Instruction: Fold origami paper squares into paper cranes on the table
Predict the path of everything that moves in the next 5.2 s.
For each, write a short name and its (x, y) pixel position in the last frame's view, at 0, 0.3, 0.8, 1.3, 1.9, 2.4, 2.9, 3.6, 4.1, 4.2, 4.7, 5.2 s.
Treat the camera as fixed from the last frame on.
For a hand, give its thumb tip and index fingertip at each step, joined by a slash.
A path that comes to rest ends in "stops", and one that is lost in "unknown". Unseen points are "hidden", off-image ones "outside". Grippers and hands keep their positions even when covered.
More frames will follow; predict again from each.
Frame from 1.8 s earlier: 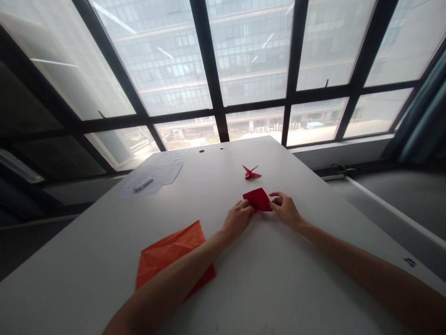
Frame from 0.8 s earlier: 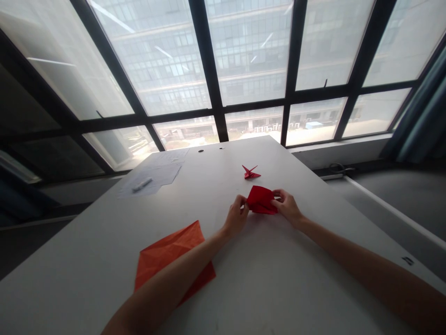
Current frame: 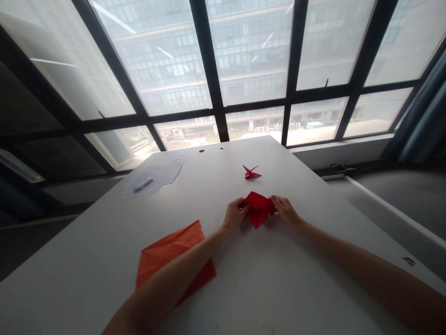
partly folded red origami paper: (259, 208) (257, 208) (259, 216) (258, 219) (258, 218) (261, 220) (254, 215) (260, 218) (257, 215) (256, 216) (255, 218) (255, 208)
left hand: (251, 204)/(251, 207) (250, 203)/(251, 207) (252, 204)/(256, 208) (250, 207)/(254, 205) (255, 207)/(255, 207) (258, 208)/(259, 207) (251, 199)/(254, 197) (260, 207)/(264, 204) (251, 199)/(255, 196) (251, 199)/(255, 195) (250, 198)/(253, 194) (244, 194)/(253, 198)
right hand: (271, 197)/(269, 206) (269, 200)/(262, 203) (259, 211)/(262, 210) (259, 222)/(256, 205) (259, 218)/(257, 210) (264, 210)/(263, 209) (263, 203)/(263, 211) (266, 211)/(262, 209) (266, 200)/(268, 214) (264, 204)/(266, 215) (261, 210)/(260, 214) (263, 208)/(263, 210)

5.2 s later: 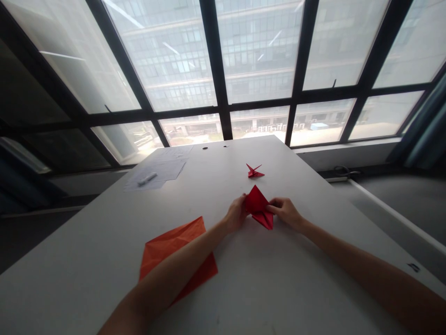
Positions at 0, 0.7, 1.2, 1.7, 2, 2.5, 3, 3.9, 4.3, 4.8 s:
partly folded red origami paper: (258, 207) (261, 211) (259, 216) (257, 221) (262, 206) (258, 208) (258, 205) (258, 206) (260, 205) (262, 207)
left hand: (248, 192)/(255, 197) (262, 205)/(263, 205) (258, 203)/(257, 194) (250, 195)/(255, 198) (261, 204)/(264, 202) (260, 205)/(260, 201) (259, 202)/(257, 205) (256, 202)/(256, 192) (259, 205)/(255, 194) (259, 205)/(261, 200)
right hand: (265, 207)/(265, 209) (265, 206)/(265, 208) (261, 211)/(258, 210) (259, 216)/(255, 216) (266, 204)/(265, 197) (262, 209)/(259, 203) (260, 213)/(259, 204) (265, 208)/(264, 207) (265, 205)/(268, 192) (266, 205)/(264, 201)

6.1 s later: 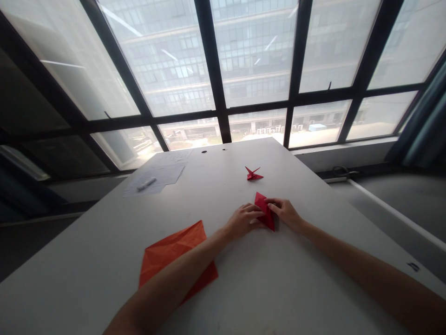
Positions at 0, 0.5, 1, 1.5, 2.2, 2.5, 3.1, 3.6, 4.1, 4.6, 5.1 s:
partly folded red origami paper: (265, 211) (265, 211) (265, 212) (264, 212) (264, 210) (261, 209) (260, 212) (256, 210) (256, 210) (253, 207) (248, 205)
left hand: (266, 226)/(268, 217) (265, 224)/(267, 226) (267, 229)/(268, 225) (263, 221)/(267, 224) (260, 215)/(267, 212) (257, 210)/(261, 211) (251, 215)/(259, 203) (250, 204)/(253, 209) (249, 203)/(252, 200) (248, 203)/(247, 190) (244, 201)/(241, 189)
right hand: (268, 204)/(263, 201) (270, 211)/(262, 200) (271, 211)/(263, 201) (271, 211)/(263, 201) (267, 203)/(267, 205) (267, 208)/(265, 206) (270, 205)/(269, 203) (264, 208)/(262, 204) (260, 205)/(261, 206) (258, 199)/(259, 204) (253, 198)/(253, 197)

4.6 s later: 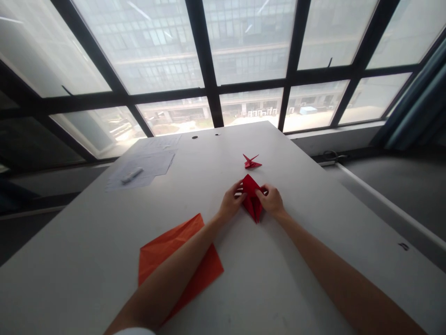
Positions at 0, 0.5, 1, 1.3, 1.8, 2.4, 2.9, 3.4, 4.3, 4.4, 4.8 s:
partly folded red origami paper: (252, 197) (248, 196) (248, 200) (247, 204) (245, 201) (243, 203) (244, 204) (240, 195) (253, 201) stops
left hand: (247, 194)/(245, 180) (244, 192)/(239, 180) (241, 189)/(238, 179) (244, 190)/(248, 189) (239, 189)/(241, 187) (237, 187)/(241, 188) (230, 183)/(237, 184) (236, 187)/(241, 186) (246, 195)/(250, 185) (255, 206)/(260, 192) (256, 211)/(261, 197)
right hand: (257, 189)/(258, 194) (252, 189)/(252, 187) (249, 191)/(250, 185) (247, 194)/(249, 184) (242, 197)/(244, 199) (242, 198)/(243, 205) (241, 206)/(244, 208) (241, 199)/(241, 202) (259, 202)/(261, 210) (258, 204)/(263, 212) (252, 214)/(252, 197)

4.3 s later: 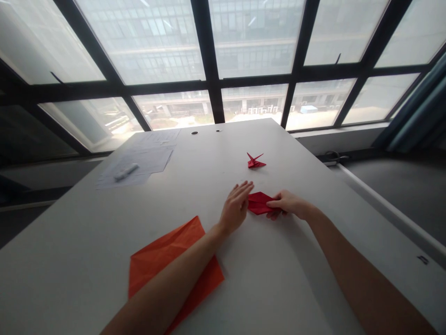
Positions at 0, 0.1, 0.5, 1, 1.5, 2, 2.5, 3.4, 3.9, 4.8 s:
partly folded red origami paper: (258, 203) (260, 206) (257, 207) (262, 205) (260, 212) (260, 212) (263, 210) (263, 210) (262, 207) (260, 210)
left hand: (251, 197)/(255, 186) (260, 208)/(265, 194) (260, 213)/(265, 199) (253, 204)/(252, 191) (254, 208)/(255, 208) (254, 206)/(258, 205) (264, 217)/(267, 204) (261, 211)/(270, 207) (264, 218)/(265, 201) (255, 205)/(255, 196)
right hand: (264, 205)/(266, 212) (263, 207)/(268, 215) (257, 217)/(256, 198) (274, 222)/(274, 203) (271, 203)/(268, 205) (271, 206)/(267, 208) (271, 215)/(265, 208) (270, 208)/(269, 210) (264, 223)/(265, 202) (272, 208)/(271, 207)

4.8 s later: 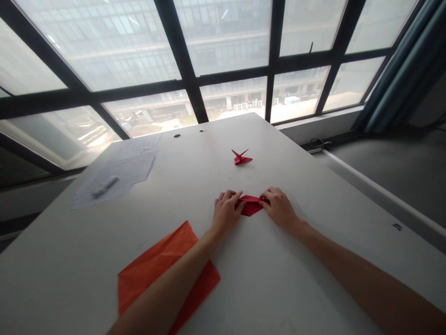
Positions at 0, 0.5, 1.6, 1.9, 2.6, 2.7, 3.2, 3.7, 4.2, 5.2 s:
left hand: (244, 201)/(244, 192) (246, 202)/(244, 197) (246, 202)/(249, 201) (250, 209)/(251, 207) (246, 208)/(254, 208) (245, 209)/(253, 209) (248, 205)/(250, 200) (248, 205)/(253, 202) (246, 205)/(250, 197) (235, 197)/(243, 192)
right hand: (261, 201)/(260, 201) (262, 203)/(261, 201) (259, 200)/(255, 199) (257, 206)/(255, 205) (264, 198)/(264, 199) (269, 196)/(268, 193) (261, 198)/(259, 198) (262, 203)/(258, 205) (253, 226)/(252, 201) (261, 205)/(253, 201)

